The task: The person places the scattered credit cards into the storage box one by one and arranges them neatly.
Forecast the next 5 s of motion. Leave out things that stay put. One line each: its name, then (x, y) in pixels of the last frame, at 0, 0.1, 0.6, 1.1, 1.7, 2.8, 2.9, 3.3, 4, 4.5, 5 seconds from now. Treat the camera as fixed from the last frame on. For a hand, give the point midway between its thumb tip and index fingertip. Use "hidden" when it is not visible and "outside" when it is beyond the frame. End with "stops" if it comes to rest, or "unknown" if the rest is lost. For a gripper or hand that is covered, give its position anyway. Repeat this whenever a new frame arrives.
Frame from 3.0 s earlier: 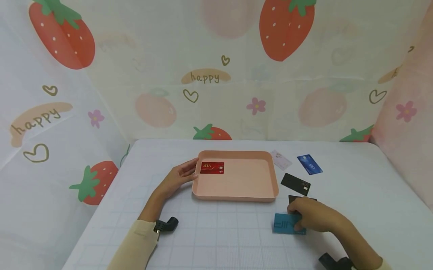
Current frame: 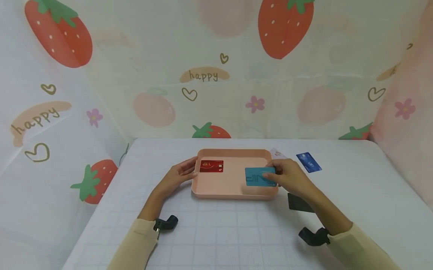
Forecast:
light blue VIP card: (260, 177) (259, 176) (254, 173) (250, 169) (246, 165) (239, 162) (239, 162) (239, 162) (236, 165) stops
right hand: (258, 171) (257, 171) (251, 168) (249, 163) (247, 161) (240, 156) (239, 157) (238, 158) (238, 162) stops

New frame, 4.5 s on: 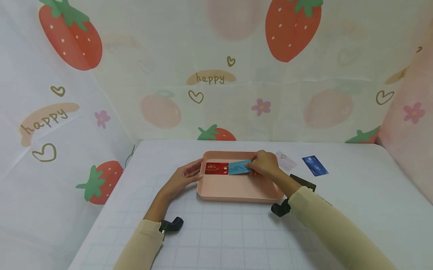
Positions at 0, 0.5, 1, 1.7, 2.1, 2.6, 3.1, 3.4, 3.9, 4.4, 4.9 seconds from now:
right hand: (243, 164) (243, 164) (244, 163) (244, 161) (244, 162) (250, 164) (260, 169) (265, 169) (270, 170) (278, 167) (286, 166)

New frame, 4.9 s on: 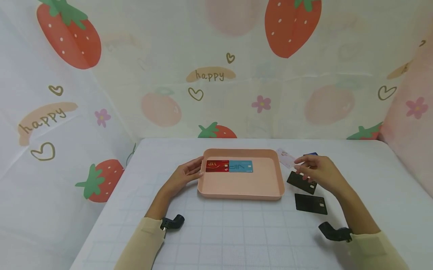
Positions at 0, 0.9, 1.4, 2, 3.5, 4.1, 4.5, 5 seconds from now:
right hand: (287, 163) (292, 167) (295, 173) (297, 181) stops

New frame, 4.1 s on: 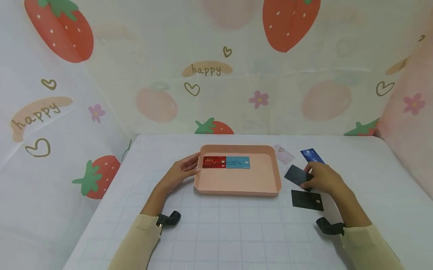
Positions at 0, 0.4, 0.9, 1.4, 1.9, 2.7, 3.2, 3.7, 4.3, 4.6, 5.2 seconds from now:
black card: (299, 178) (299, 177) (299, 177) (298, 175) (297, 174) (298, 171) (297, 168) (296, 167) (293, 167) (289, 165) (281, 162)
right hand: (294, 178) (294, 178) (294, 176) (295, 172) (294, 168) (294, 163) (294, 162) (294, 160) (289, 159) (287, 157) (278, 154)

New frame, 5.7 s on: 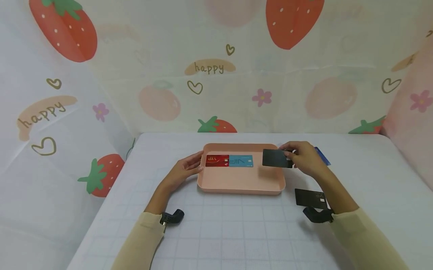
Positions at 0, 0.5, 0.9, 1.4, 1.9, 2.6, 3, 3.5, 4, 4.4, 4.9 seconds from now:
black card: (277, 158) (270, 158) (267, 157) (262, 157) (258, 158) (256, 159) stops
right hand: (275, 150) (269, 149) (265, 149) (260, 149) (256, 150) (254, 150) (255, 151) (254, 151) (254, 154) stops

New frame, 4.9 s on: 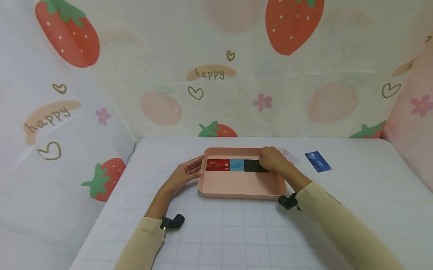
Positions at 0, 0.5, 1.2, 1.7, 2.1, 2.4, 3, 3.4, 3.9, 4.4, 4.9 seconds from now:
right hand: (258, 158) (257, 157) (256, 156) (260, 158) (269, 159) (276, 160) (287, 166) (292, 173) (296, 181) (297, 186) (301, 196)

